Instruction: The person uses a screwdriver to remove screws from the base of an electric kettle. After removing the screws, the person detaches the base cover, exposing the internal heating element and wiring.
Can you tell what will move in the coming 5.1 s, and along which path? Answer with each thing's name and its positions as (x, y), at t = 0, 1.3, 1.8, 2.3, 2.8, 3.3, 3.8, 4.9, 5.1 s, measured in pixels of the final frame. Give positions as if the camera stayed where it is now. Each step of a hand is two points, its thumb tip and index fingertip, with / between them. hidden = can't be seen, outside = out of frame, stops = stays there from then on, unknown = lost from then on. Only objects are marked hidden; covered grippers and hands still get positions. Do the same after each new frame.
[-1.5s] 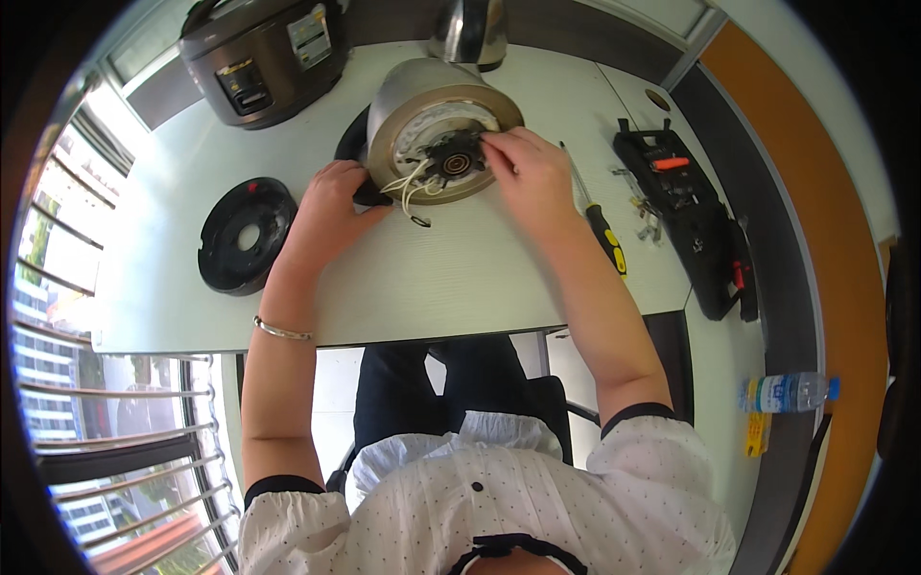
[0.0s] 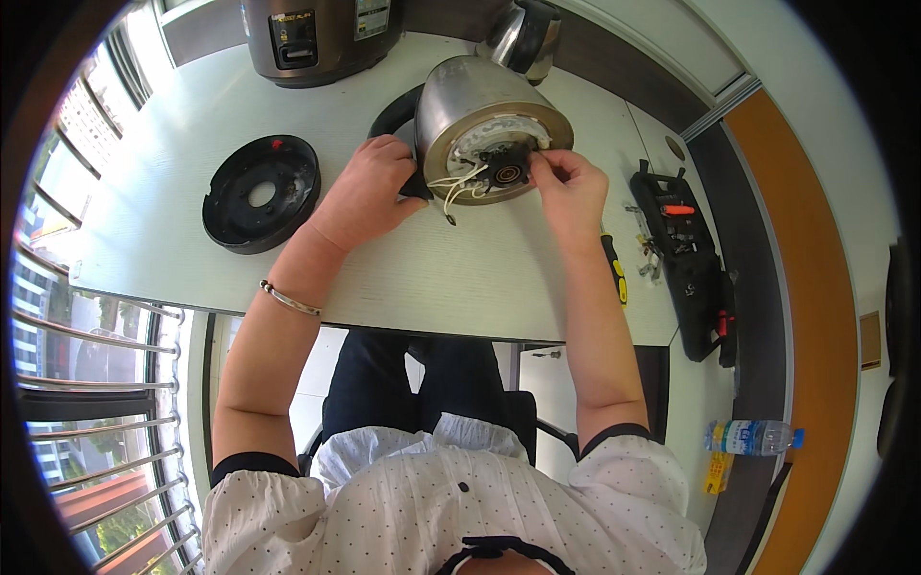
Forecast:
left hand: (414, 202)/(413, 175) (413, 205)/(413, 176) (414, 205)/(411, 181) (413, 204)/(410, 180) (417, 204)/(409, 182) (410, 205)/(407, 180) (397, 204)/(388, 180) stops
right hand: (532, 158)/(533, 158) (534, 155)/(531, 160) (530, 155)/(530, 157) (532, 161)/(535, 157) (531, 161)/(534, 156) (531, 167)/(532, 156) (513, 167)/(515, 163) (504, 153)/(510, 160) (510, 155)/(514, 161)

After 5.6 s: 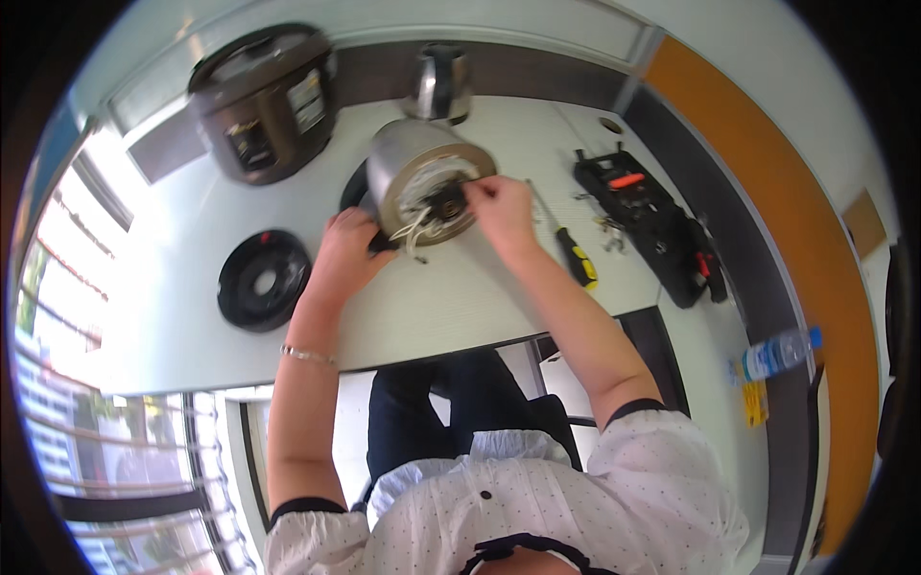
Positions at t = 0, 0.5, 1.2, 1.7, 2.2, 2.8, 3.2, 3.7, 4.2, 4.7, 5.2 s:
left hand: (392, 256)/(380, 239) (392, 256)/(382, 238) (392, 255)/(380, 236) (376, 258)/(362, 239) (376, 256)/(365, 237) (371, 253)/(361, 226) (374, 252)/(363, 227) (375, 251)/(362, 227) (390, 255)/(377, 239) (390, 255)/(378, 237) (380, 257)/(369, 236)
right hand: (467, 185)/(470, 192) (470, 184)/(470, 190) (473, 190)/(477, 187) (455, 187)/(456, 196) (443, 192)/(452, 197) (445, 181)/(448, 189) (439, 192)/(446, 194) (442, 183)/(449, 190) (471, 190)/(469, 196) (468, 180)/(468, 193) (461, 189)/(463, 190)

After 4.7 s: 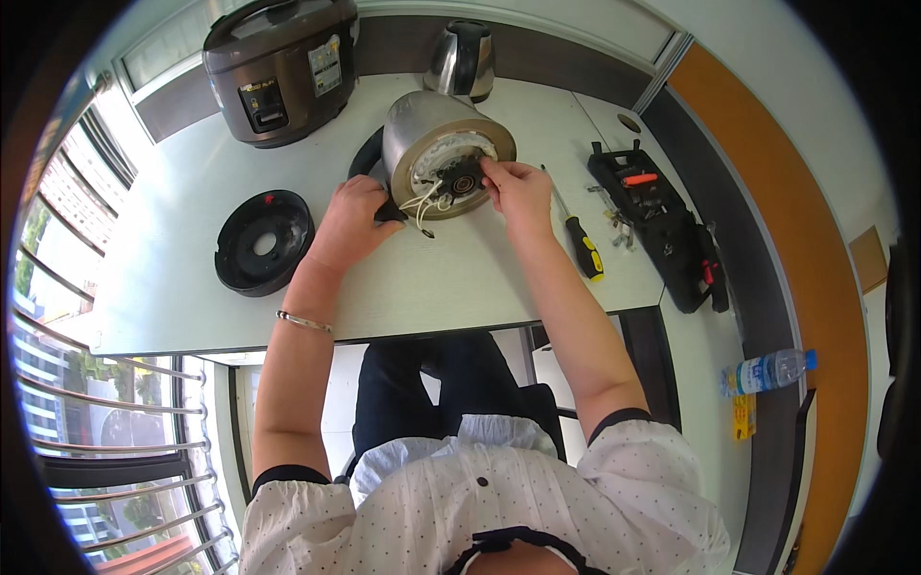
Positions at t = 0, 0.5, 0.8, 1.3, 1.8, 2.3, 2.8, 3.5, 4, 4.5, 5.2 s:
stainless steel kettle with exposed wiring: (442, 154) (431, 155) (431, 156) (437, 155) (440, 153) (440, 153) (444, 153) (430, 153) (429, 155) (427, 155) (417, 154)
left hand: (395, 227)/(385, 207) (384, 228)/(375, 205) (383, 227)/(372, 208) (394, 228)/(383, 208) (394, 227)/(383, 207) (393, 225)/(384, 204) (393, 223)/(383, 200) (375, 223)/(366, 204) (377, 225)/(364, 204) (378, 221)/(364, 197) (365, 218)/(352, 192)
right hand: (484, 158)/(482, 171) (475, 167)/(477, 168) (470, 166)/(473, 170) (479, 173)/(480, 170) (486, 173)/(489, 169) (482, 165)/(483, 168) (482, 169)/(486, 170) (460, 186)/(465, 179) (461, 177)/(466, 172) (460, 180)/(464, 172) (456, 170)/(462, 166)

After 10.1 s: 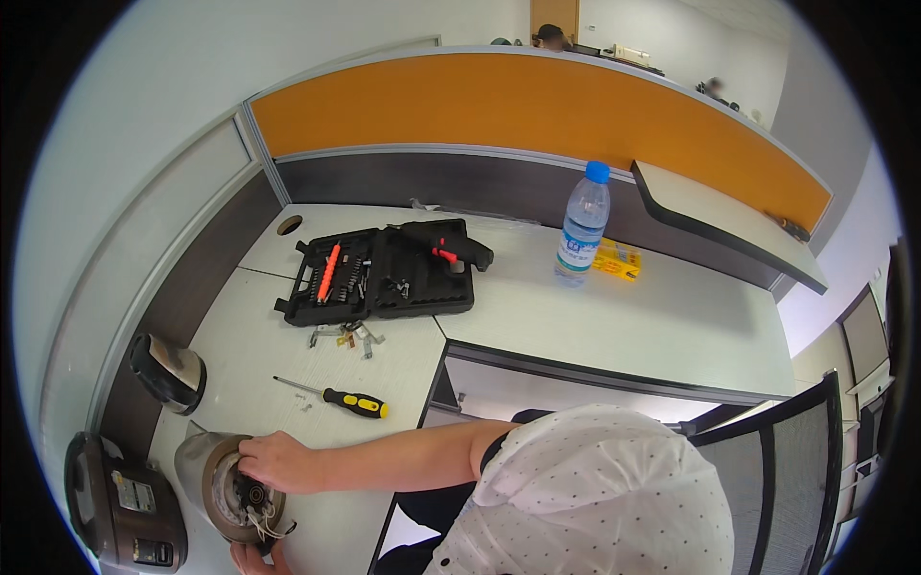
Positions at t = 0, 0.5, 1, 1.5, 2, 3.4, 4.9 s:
right hand: (255, 478)/(255, 471) (257, 479)/(256, 473) (253, 479)/(253, 474) (249, 474)/(251, 468) (253, 473)/(252, 467) (250, 453)/(256, 451) (264, 457)/(251, 458)

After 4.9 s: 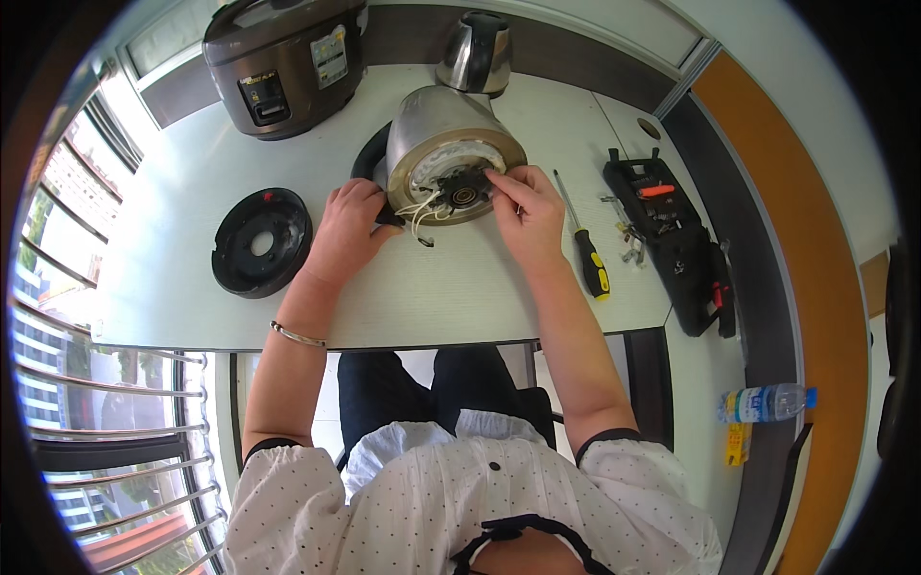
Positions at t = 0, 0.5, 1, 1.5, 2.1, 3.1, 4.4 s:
stainless steel kettle with exposed wiring: (448, 154) (448, 155) (448, 155) (427, 159) stops
left hand: (395, 232)/(384, 202) (394, 229)/(384, 202) (394, 229)/(381, 203) (368, 229)/(360, 201) (362, 217)/(353, 190) (371, 225)/(359, 197) (374, 230)/(363, 200)
right hand: (499, 189)/(493, 174) (497, 189)/(493, 173) (497, 192)/(489, 173) (469, 197)/(470, 175) (464, 196)/(462, 175) (459, 198)/(461, 174) (465, 201)/(467, 171)

